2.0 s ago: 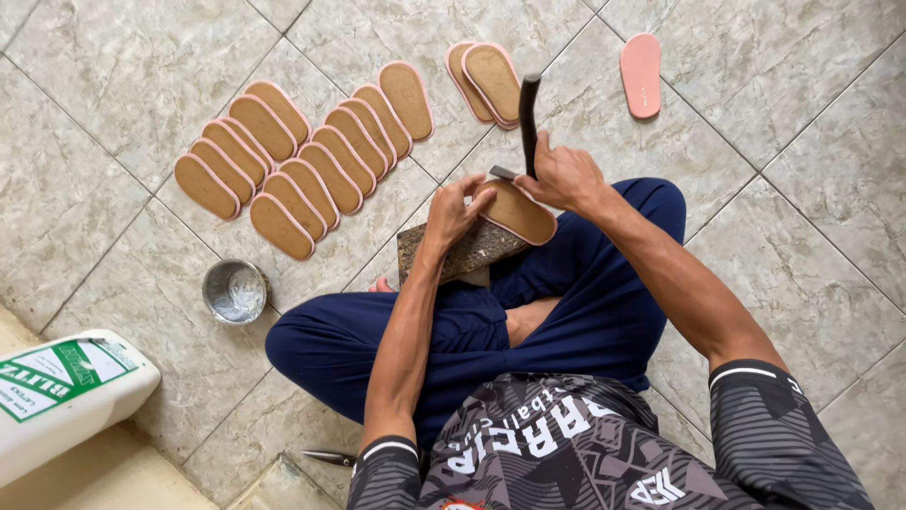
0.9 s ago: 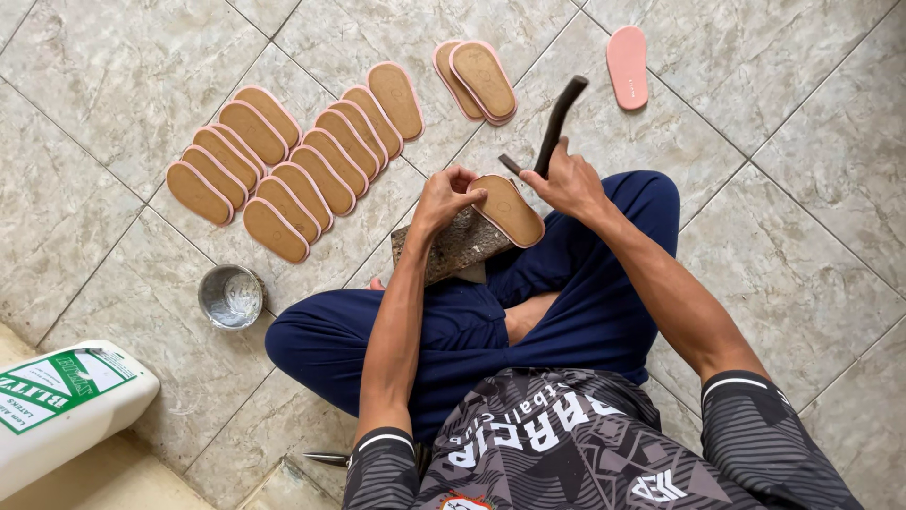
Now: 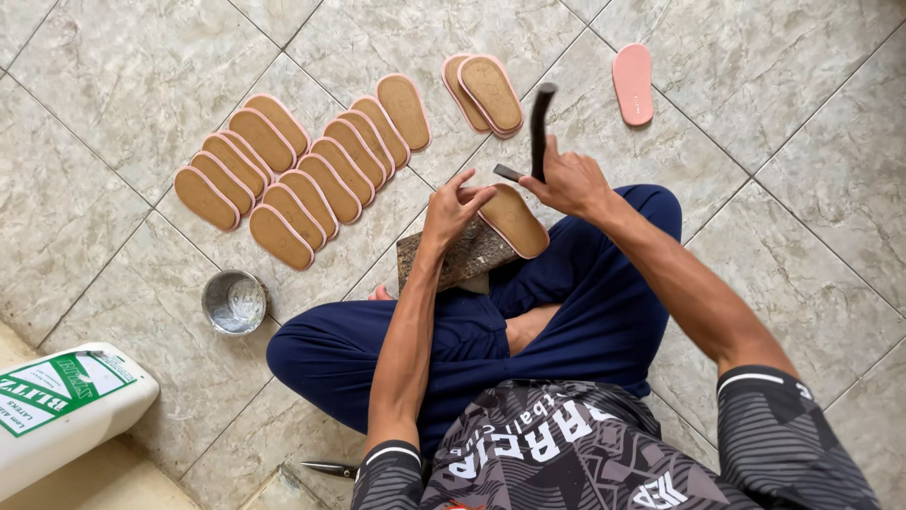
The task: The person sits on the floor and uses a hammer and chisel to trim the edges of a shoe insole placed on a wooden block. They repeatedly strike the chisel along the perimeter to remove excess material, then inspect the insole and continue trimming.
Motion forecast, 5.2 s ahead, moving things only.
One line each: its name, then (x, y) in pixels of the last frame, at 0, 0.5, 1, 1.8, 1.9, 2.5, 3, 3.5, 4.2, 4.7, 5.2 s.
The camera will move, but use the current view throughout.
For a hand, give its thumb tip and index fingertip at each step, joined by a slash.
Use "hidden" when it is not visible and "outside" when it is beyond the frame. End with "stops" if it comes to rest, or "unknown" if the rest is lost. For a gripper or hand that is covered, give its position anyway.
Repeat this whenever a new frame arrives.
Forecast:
dark-handled cobbler's hammer: (538, 144) (566, 156) (532, 155) (529, 150) (525, 151) (539, 149) (537, 158) (535, 151) (538, 150) (539, 161) (531, 156)
brown insole with pink edging: (514, 221) (510, 224) (509, 233) (511, 231) (511, 231) (508, 231) stops
left hand: (495, 188)/(476, 167) (497, 196)/(494, 186) (501, 202)/(492, 191) (506, 198)/(495, 185) (504, 196)/(494, 185) (512, 200)/(493, 177) (506, 194)/(499, 186) stops
right hand: (518, 179)/(547, 134) (527, 187)/(558, 176) (509, 191)/(549, 147) (513, 185)/(544, 145) (512, 186)/(542, 147) (524, 184)/(554, 137) (525, 195)/(551, 157) (521, 188)/(548, 150) (524, 186)/(550, 138) (526, 189)/(548, 150) (520, 189)/(540, 141)

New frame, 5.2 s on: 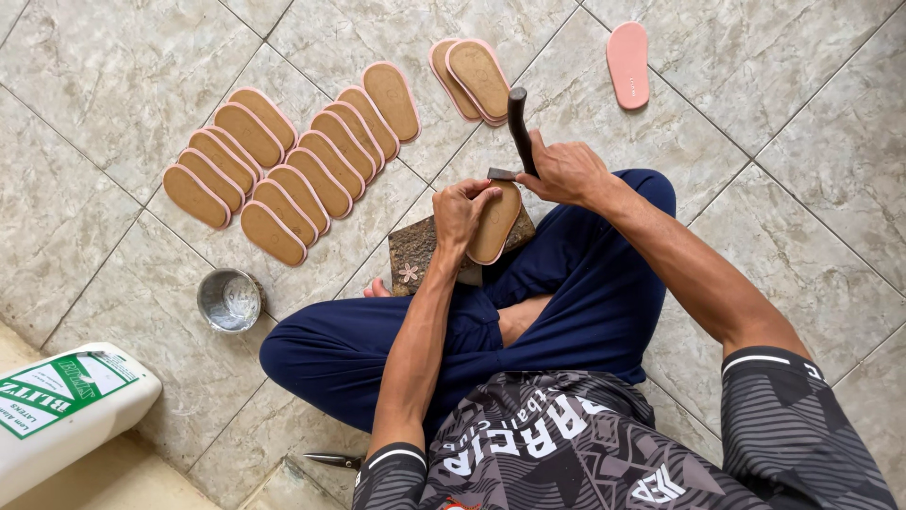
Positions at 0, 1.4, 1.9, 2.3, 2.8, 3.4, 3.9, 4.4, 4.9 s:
dark-handled cobbler's hammer: (524, 143) (517, 141) (535, 135) (518, 147) (524, 136) (558, 119) (588, 146) (593, 178) (565, 149)
brown insole with pink edging: (495, 222) (495, 218) (495, 210) (495, 215) (496, 209) (496, 207) (504, 206) (512, 208) (501, 210)
left hand: (501, 185)/(491, 175) (501, 182)/(490, 174) (503, 186)/(487, 176) (498, 185)/(490, 176) (501, 187)/(491, 176) (501, 187)/(477, 160) (508, 208)/(506, 186) (509, 213)/(511, 200) (501, 197)/(498, 183)
right hand: (513, 178)/(532, 127) (512, 172)/(527, 126) (524, 166)/(545, 121) (518, 175)/(529, 135) (518, 170)/(534, 119) (536, 155)/(564, 114) (544, 175)/(571, 156) (538, 213)/(563, 186) (523, 174)/(560, 147)

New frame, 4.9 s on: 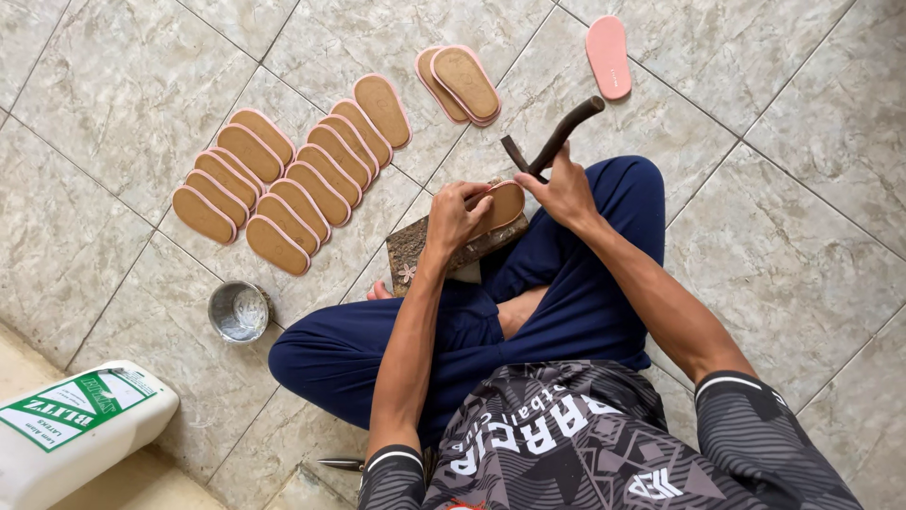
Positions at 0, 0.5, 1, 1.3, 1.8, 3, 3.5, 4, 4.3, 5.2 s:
dark-handled cobbler's hammer: (552, 144) (528, 139) (505, 147) (529, 132) (505, 142) (514, 133) (516, 145) (499, 147) (490, 160) (538, 153)
left hand: (493, 195)/(490, 182) (491, 186)/(479, 171) (490, 184)/(485, 177) (488, 179)/(470, 159) (488, 184)/(484, 175) (490, 188)/(475, 169) (486, 190)/(478, 179) (490, 191)/(471, 184) (489, 192)/(457, 183) (489, 192)/(479, 176)
right hand: (513, 172)/(547, 143) (514, 179)/(543, 136) (512, 182)/(526, 146) (521, 168)/(546, 127) (512, 177)/(527, 145) (508, 168)/(531, 128) (508, 181)/(534, 153) (498, 183)/(520, 157) (493, 194)/(512, 158) (511, 184)/(544, 156)

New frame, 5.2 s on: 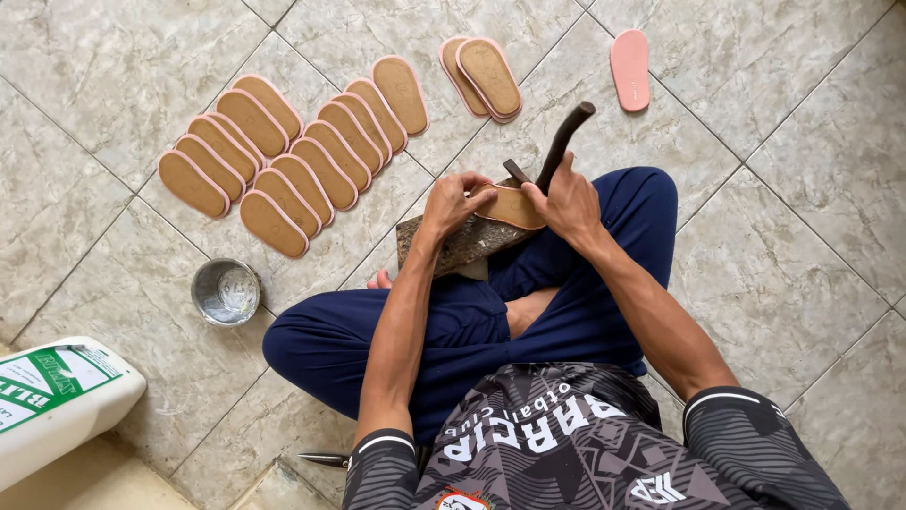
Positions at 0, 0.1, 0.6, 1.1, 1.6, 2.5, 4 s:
dark-handled cobbler's hammer: (553, 156) (550, 144) (528, 152) (522, 144) (528, 143) (548, 155) (527, 142)
right hand: (523, 184)/(558, 160) (522, 183)/(561, 155) (510, 189)/(547, 160) (507, 181)/(541, 146) (507, 178)/(541, 137) (517, 185)/(553, 163) (506, 177)/(543, 130)

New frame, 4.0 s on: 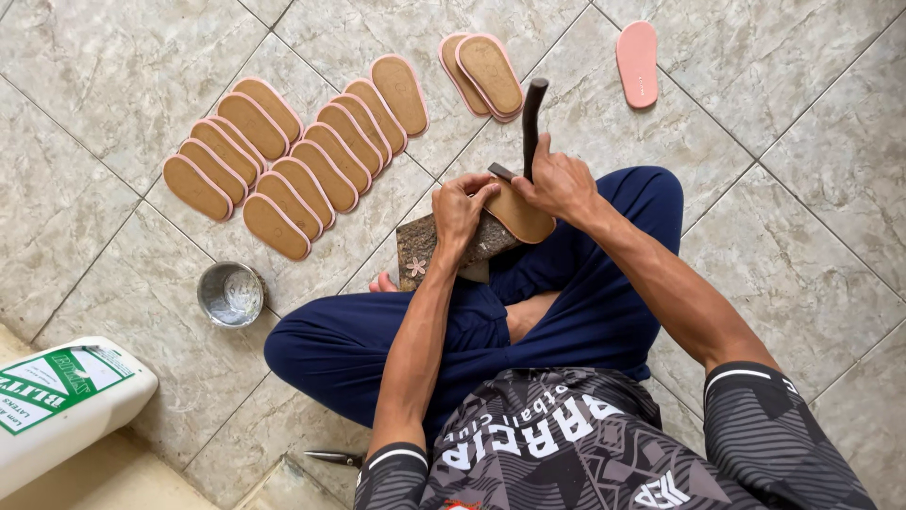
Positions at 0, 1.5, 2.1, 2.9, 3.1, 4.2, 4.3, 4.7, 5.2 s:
brown insole with pink edging: (518, 211) (514, 211) (508, 214) (506, 220) (507, 215) (508, 218) (508, 217) (507, 217) (500, 218)

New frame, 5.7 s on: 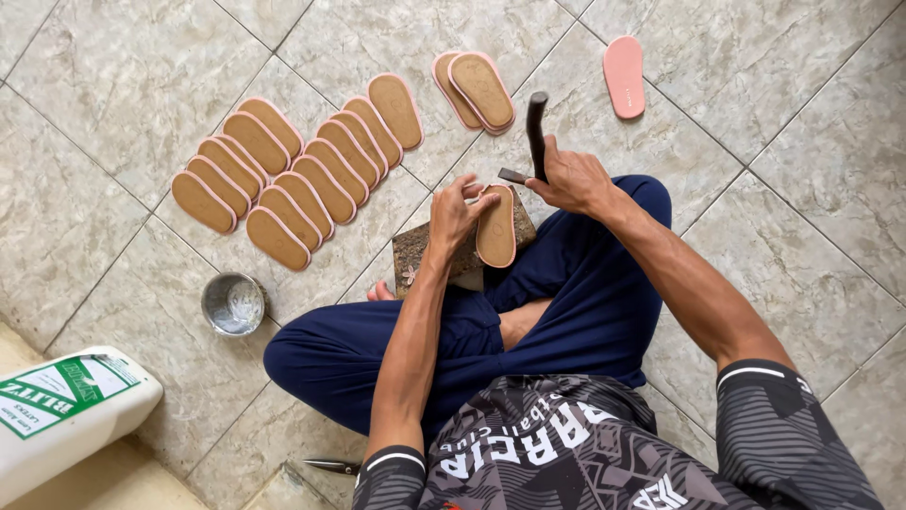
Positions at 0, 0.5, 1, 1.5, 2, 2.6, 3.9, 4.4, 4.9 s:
dark-handled cobbler's hammer: (537, 146) (519, 151) (517, 147) (537, 140) (515, 145) (541, 134) (515, 145) (525, 147) (517, 153)
left hand: (501, 192)/(478, 169) (499, 190)/(487, 182) (498, 187)/(486, 177) (504, 188)/(482, 171) (499, 186)/(485, 175) (504, 189)/(479, 168) (502, 191)/(487, 179) (504, 192)/(490, 178) (504, 197)/(493, 192)
right hand: (521, 181)/(545, 138) (514, 189)/(530, 136) (509, 182)/(528, 135) (518, 176)/(540, 130) (506, 181)/(527, 124) (520, 169)/(548, 111) (508, 181)/(524, 126) (518, 181)/(533, 139) (515, 188)/(531, 142)

